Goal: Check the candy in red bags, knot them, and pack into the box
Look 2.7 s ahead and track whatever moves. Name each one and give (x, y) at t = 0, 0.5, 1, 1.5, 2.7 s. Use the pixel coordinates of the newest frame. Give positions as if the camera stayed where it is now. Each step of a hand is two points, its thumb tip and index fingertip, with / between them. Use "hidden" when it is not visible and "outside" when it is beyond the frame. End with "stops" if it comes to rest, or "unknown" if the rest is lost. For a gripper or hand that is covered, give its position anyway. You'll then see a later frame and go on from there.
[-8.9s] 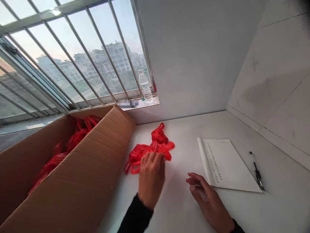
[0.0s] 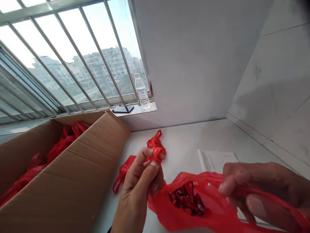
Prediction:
red plastic bag of dark-wrapped candy: (191, 204) (184, 192) (176, 183) (178, 180) (188, 188)
left hand: (156, 159)/(158, 161) (156, 154)/(155, 160) (146, 151)/(145, 158) (138, 147)/(146, 146) (202, 191)/(201, 195)

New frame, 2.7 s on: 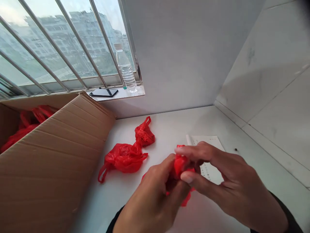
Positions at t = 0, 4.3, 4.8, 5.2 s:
red plastic bag of dark-wrapped candy: (178, 178) (8, 189) (8, 189) hidden
red plastic bag with pink candy packet: (144, 133) (144, 133) (144, 139) (161, 158)
right hand: (186, 172)/(177, 153) outside (137, 145)/(143, 134) (166, 161)/(161, 159)

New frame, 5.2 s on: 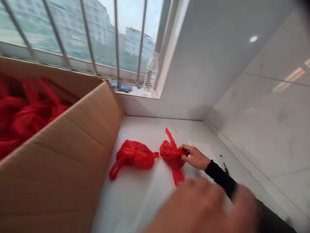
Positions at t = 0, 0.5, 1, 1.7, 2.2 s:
red plastic bag with pink candy packet: (172, 155) (195, 180) (199, 184) (204, 180) (205, 180)
right hand: (183, 156)/(178, 154) (207, 179)/(203, 172) (219, 184)/(217, 179) (237, 171)/(231, 172) (231, 173)/(226, 166)

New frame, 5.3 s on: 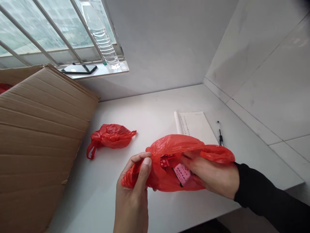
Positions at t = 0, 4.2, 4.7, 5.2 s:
red plastic bag with pink candy packet: (172, 163) (174, 170) (176, 169) (176, 173)
left hand: (152, 159)/(150, 156) (151, 162)/(142, 148) (153, 162)/(143, 148) (150, 163)/(141, 151)

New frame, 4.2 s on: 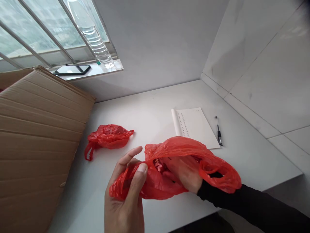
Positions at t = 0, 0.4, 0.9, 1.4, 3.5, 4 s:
red plastic bag with pink candy packet: (170, 168) (171, 168) (171, 172) (176, 167) hidden (151, 213)

